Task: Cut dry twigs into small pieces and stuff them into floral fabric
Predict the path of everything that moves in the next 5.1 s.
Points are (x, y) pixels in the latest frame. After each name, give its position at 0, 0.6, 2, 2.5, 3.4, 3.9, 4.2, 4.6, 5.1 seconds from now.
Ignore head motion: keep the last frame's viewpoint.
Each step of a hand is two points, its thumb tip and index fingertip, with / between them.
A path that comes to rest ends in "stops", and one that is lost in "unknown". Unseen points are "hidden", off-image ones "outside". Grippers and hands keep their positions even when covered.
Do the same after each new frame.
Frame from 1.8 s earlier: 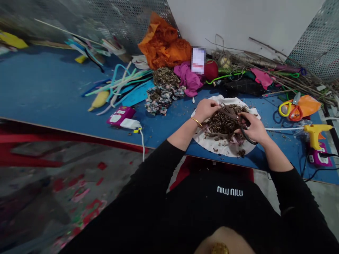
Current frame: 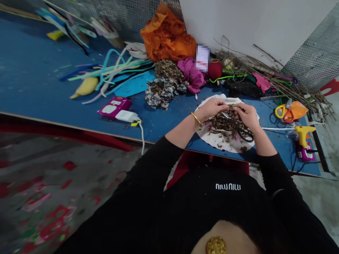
large black scissors: (237, 126) (237, 126) (237, 126) (237, 126) (237, 126) (238, 126) (238, 125) (239, 129) (260, 115)
left hand: (229, 108)/(226, 111) (231, 107)/(228, 111) (227, 109)/(228, 110) (230, 110)/(230, 111) (222, 106)/(225, 108) (226, 114)/(226, 114) (225, 111)/(227, 112) (217, 109)/(221, 109) (235, 120)/(241, 113)
right hand: (234, 108)/(231, 109) (232, 108)/(231, 110) (295, 107)/(293, 108) unknown

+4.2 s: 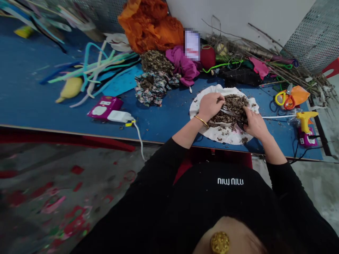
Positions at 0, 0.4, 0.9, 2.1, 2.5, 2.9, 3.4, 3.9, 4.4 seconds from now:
large black scissors: (237, 116) (238, 119) (259, 103) (268, 101) (267, 101) (273, 100) (276, 99) (276, 99) (261, 95)
left hand: (222, 102)/(224, 103) (214, 101)/(218, 100) (234, 111)/(239, 103) (244, 141)/(241, 135) (243, 124)/(242, 124) (245, 128)/(242, 126) (243, 117)/(246, 114) (243, 113)/(245, 112) (230, 100)/(227, 100)
right hand: (246, 125)/(244, 108) (246, 125)/(244, 107) (261, 111)/(248, 104) (267, 104)/(256, 101) (266, 106)/(257, 101) (271, 103)/(262, 101) (274, 102)/(263, 99) (272, 102)/(265, 101) (248, 104)/(254, 95)

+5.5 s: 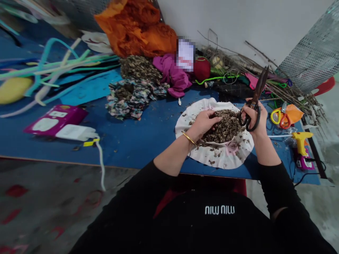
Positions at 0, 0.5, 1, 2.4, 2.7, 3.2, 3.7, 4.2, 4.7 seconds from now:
large black scissors: (255, 101) (326, 95) hidden (233, 128) (234, 128) (234, 128) (233, 128) (236, 127) (237, 128)
left hand: (221, 119)/(219, 120) (223, 120)/(219, 123) (223, 119)/(221, 121) (221, 123)/(224, 123) (220, 121)/(222, 122) (219, 121)/(221, 124) (222, 123)/(221, 127) (222, 120)/(222, 123) (220, 121)/(220, 115)
right hand: (242, 106)/(247, 101) (320, 103)/(324, 100) unknown

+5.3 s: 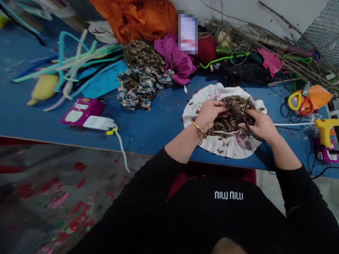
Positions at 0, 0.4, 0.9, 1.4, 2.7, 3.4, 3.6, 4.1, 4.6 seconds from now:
large black scissors: (245, 117) (244, 117) (249, 115) (248, 114) (253, 113) (265, 102) (263, 103) (258, 110) (262, 105)
floral fabric pouch: (140, 87) (140, 87) (140, 87) (140, 87) (140, 87) (140, 87) (140, 87) (140, 87) (145, 72)
left hand: (229, 108)/(229, 107) (228, 108)/(230, 107) (228, 107)/(229, 106) (216, 100)/(224, 96) (241, 118)/(243, 111) (244, 119)/(244, 110) (249, 125)/(249, 118) (228, 115)/(231, 113) (154, 80)/(129, 64)
right hand: (239, 123)/(243, 116) (239, 122)/(244, 113) (241, 119)/(245, 113) (243, 120)/(250, 106) (248, 120)/(253, 103) (258, 109)/(263, 98) (257, 109)/(261, 99) (247, 113)/(253, 103) (260, 112)/(264, 103)

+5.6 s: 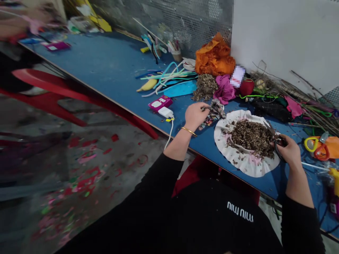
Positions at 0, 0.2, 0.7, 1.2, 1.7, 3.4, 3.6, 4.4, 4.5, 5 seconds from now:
large black scissors: (275, 138) (275, 139) (275, 145) (275, 152) stops
floral fabric pouch: (213, 113) (225, 121) (259, 121) (265, 123) (266, 123) (258, 127) stops
left hand: (206, 109)/(209, 108) (220, 116)/(223, 114) (250, 115)/(254, 114) (257, 122)/(262, 120) (262, 123)/(260, 122) (254, 114)/(254, 118) (252, 114)/(254, 116) (252, 111)/(254, 114) stops
right hand: (272, 141)/(277, 136) (273, 143)/(277, 136) (274, 146)/(276, 138) (258, 123)/(264, 118) (267, 123)/(269, 121) (275, 121)/(271, 122) (275, 120)/(271, 122) (267, 123)/(267, 125) (263, 125)/(266, 124) (269, 122)/(268, 124)

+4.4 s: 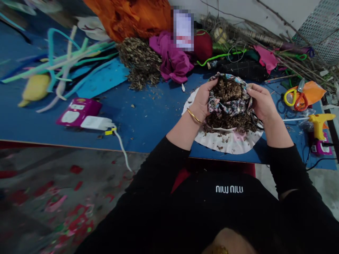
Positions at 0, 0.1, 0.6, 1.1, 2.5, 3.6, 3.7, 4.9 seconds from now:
floral fabric pouch: (229, 99) (229, 99) (230, 99) (234, 99) (241, 87) (241, 90) (235, 86) (243, 89)
left hand: (220, 78)/(224, 82) (220, 78)/(225, 81) (220, 77)/(226, 83) (223, 76)/(231, 86) (227, 95)/(227, 91) (226, 97)/(227, 93) (224, 94)/(226, 89) (228, 89)/(227, 87)
right hand: (242, 89)/(243, 92) (239, 94)/(242, 91) (245, 87)/(244, 90) (253, 81)/(248, 83) (254, 80)/(250, 83) (256, 80)/(250, 83) (242, 90)/(244, 85) (253, 84)/(253, 86)

